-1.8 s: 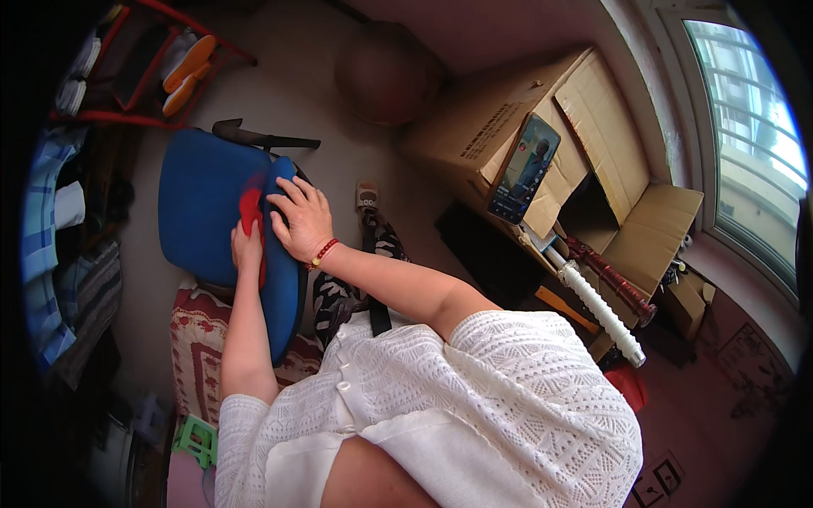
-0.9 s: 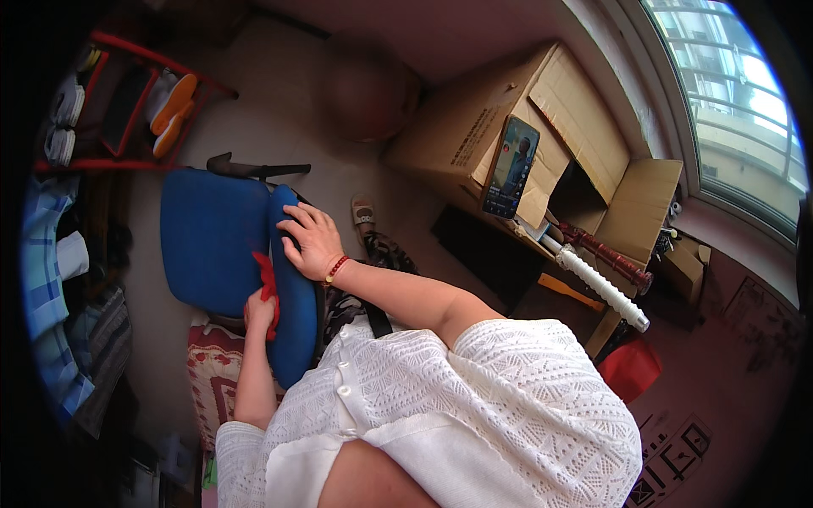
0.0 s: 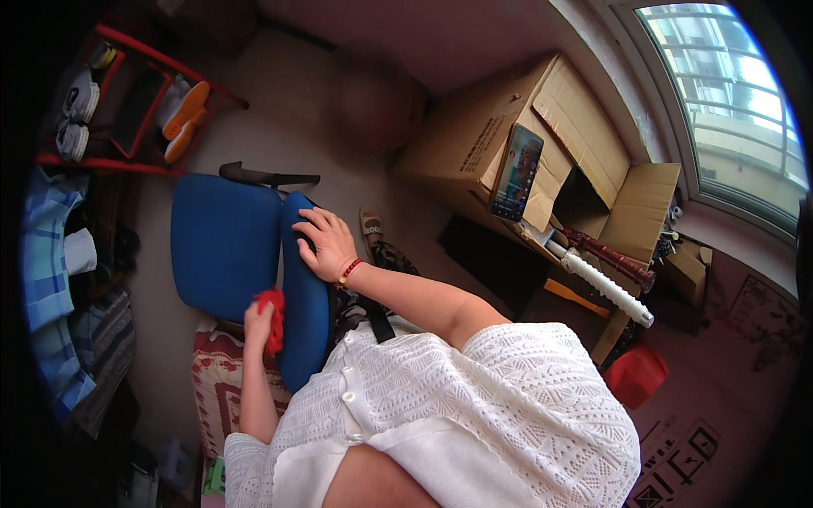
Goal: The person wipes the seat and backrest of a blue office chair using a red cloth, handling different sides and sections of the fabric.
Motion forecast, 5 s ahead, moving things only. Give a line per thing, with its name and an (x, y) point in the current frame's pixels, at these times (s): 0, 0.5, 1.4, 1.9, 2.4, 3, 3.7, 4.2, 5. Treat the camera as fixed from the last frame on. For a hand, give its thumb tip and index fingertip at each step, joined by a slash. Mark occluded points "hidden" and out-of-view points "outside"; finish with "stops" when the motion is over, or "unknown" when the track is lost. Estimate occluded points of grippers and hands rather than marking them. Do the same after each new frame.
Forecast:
red cloth: (273, 315) (281, 283) (284, 262) (281, 317) (290, 237) (275, 252) (265, 301) (276, 307) (271, 248)
left hand: (268, 301)/(267, 298) (272, 295)/(280, 277) (282, 255)/(278, 229) (278, 300)/(281, 292) (288, 226)/(280, 210) (263, 229)/(263, 219) (256, 271)/(258, 264) (277, 309)/(272, 301) (278, 260)/(277, 250)

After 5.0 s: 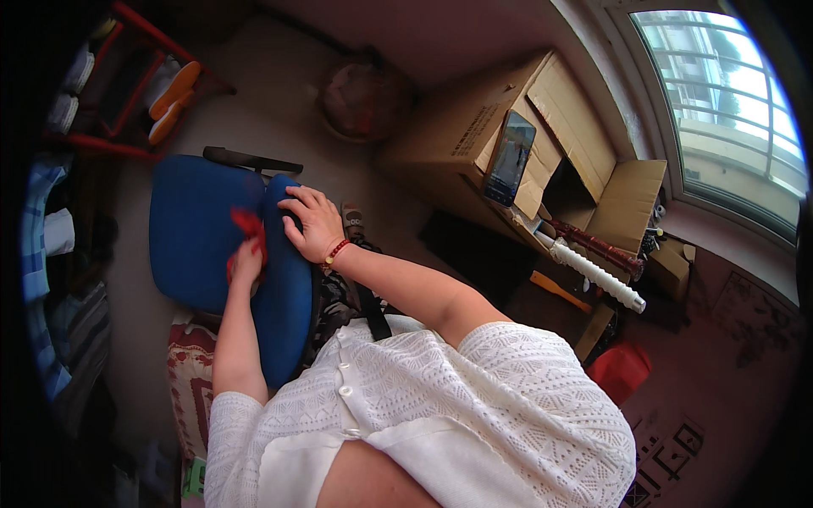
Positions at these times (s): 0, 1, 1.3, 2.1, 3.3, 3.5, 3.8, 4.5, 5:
red cloth: (250, 236) (245, 324) (280, 241) (268, 373) (277, 387) (256, 389) (254, 389) (293, 330) (276, 306)
blue office chair: (229, 248) (248, 246) (240, 241) (242, 242) (246, 246) (242, 244) (239, 240) (261, 207) (272, 206)
left hand: (257, 249)/(256, 238) (243, 321)/(242, 317) (289, 259)/(278, 245) (257, 364)/(252, 363) (282, 372)/(259, 356) (300, 367)/(264, 344) (293, 364)/(269, 353) (348, 304)/(324, 300) (266, 269)/(268, 258)
right hand: (287, 221)/(283, 206) (293, 215)/(287, 201) (295, 214)/(288, 201) (288, 211)/(301, 171) (323, 250)/(328, 224) (288, 237)/(323, 211) (279, 239)/(314, 207) (298, 137)/(321, 121) (309, 142)/(339, 107)

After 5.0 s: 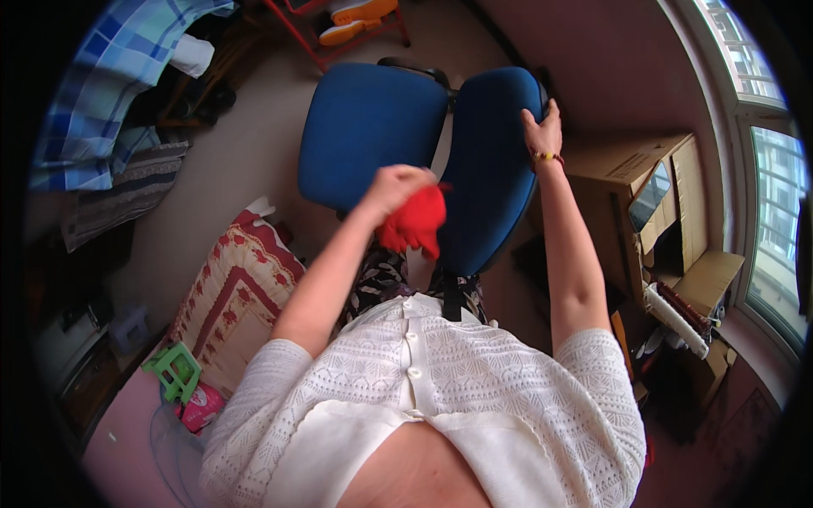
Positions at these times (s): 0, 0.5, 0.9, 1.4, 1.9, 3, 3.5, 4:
red cloth: (415, 220) (395, 154) (455, 108) (340, 104) (304, 139) (436, 142) (435, 134) (415, 190)
left hand: (433, 180)/(430, 175) (379, 136)/(396, 141) (356, 166)/(356, 177) (364, 174)/(364, 184) (362, 172)/(362, 182) (361, 168)/(361, 178) stops
right hand: (520, 106)/(547, 96) (373, 171)/(391, 142) (433, 114)/(455, 106) (351, 120)/(356, 95) (316, 160)/(304, 159) (422, 161)/(439, 149) (425, 156)/(438, 137) (404, 205)/(419, 190)

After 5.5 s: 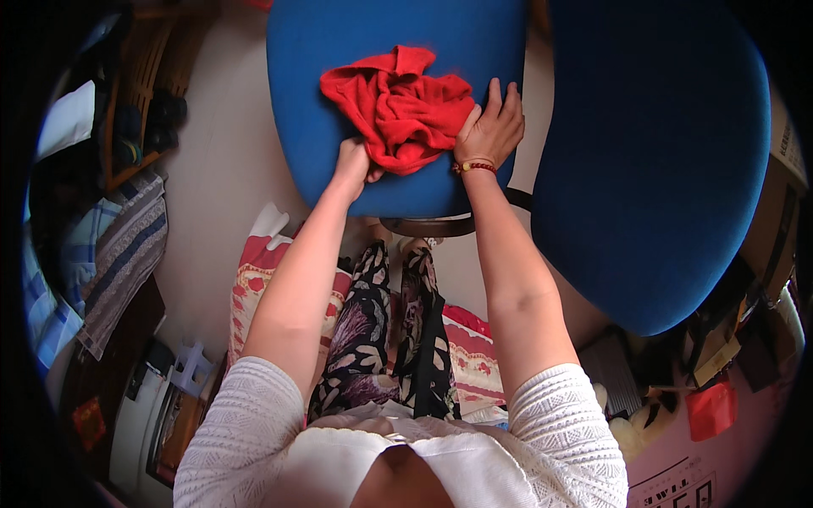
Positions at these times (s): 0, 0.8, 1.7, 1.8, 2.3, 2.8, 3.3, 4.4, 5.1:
red cloth: (399, 108) (375, 172) (279, 195) (248, 113) (259, 197) (287, 33) outside (509, 20) (380, 160)
left hand: (374, 132)/(379, 145) (378, 203)/(380, 177) (275, 197)/(261, 177) (247, 113)/(232, 97) (252, 188)/(252, 180) (277, 49)/(275, 27) outside (507, 44)/(519, 24) (382, 207)/(390, 180)
right hand: (476, 106)/(496, 81) (474, 103)/(503, 79) (477, 106)/(504, 81) (478, 106)/(506, 81) (473, 109)/(499, 81) (472, 108)/(499, 81) (470, 112)/(497, 82) (467, 114)/(497, 85) (459, 107)/(487, 80)

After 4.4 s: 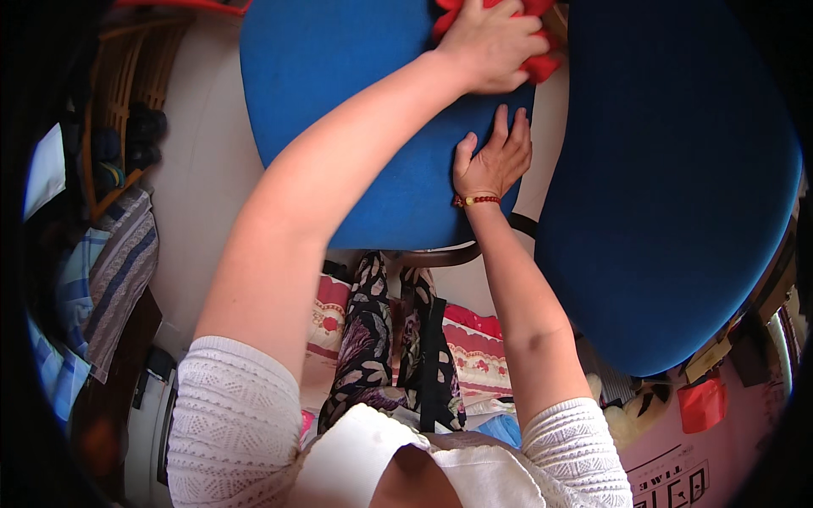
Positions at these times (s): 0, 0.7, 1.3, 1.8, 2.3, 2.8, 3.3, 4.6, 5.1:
red cloth: (523, 36) (378, 188) (401, 207) (411, 208) (433, 318) (469, 276) (510, 237) (465, 235) (531, 242)
blue office chair: (470, 133) (470, 133) (470, 133) (470, 133) (470, 133) (470, 133) (475, 202) (500, 234) (491, 235)
left hand: (519, 63)/(534, 41) (382, 236)/(389, 210) (401, 238)/(406, 217) (414, 237)/(421, 221) (426, 352)/(439, 313) (429, 215)/(428, 182) (440, 232)/(446, 218) (457, 241)/(463, 230) (466, 232)/(469, 220)
right hand: (470, 137)/(505, 107) (462, 130)/(494, 101) (497, 133)/(530, 114) (472, 210)/(503, 186) (423, 321)/(434, 288) (448, 283)/(489, 279) (503, 240)/(515, 231) (479, 243)/(473, 212) (504, 250)/(529, 249)

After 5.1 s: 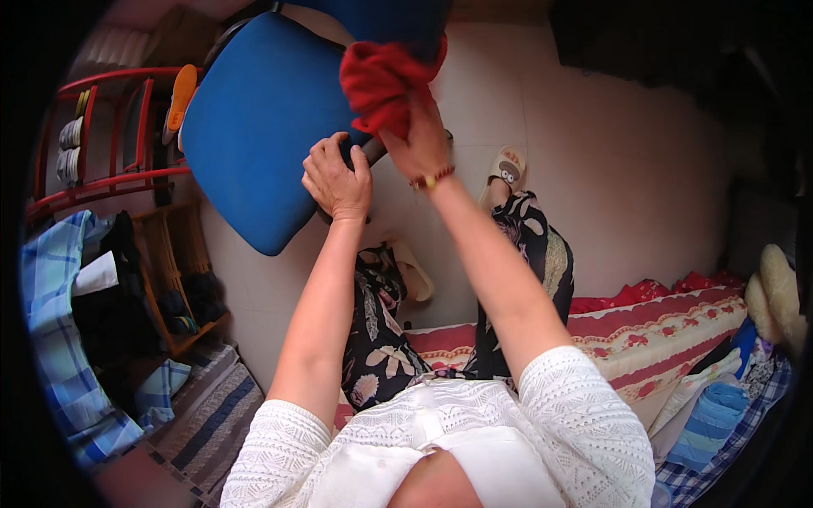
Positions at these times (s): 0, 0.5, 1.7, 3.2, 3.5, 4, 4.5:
red cloth: (385, 85) (375, 117) (403, 141) (362, 166) (361, 220) (369, 209) (387, 222)
blue office chair: (305, 108) (303, 113) (299, 107) (288, 114) stops
left hand: (355, 148)/(343, 136) (353, 149)/(341, 137) (359, 144)/(351, 132) (382, 177)/(370, 145) (352, 230)/(336, 215) (352, 217)/(349, 209) (365, 216)/(373, 206)
right hand: (389, 120)/(397, 91) (377, 133)/(404, 95) (420, 119)/(415, 106) (435, 208)/(428, 202) (372, 162)/(366, 159) (327, 167)/(309, 139) (328, 178)/(307, 148)

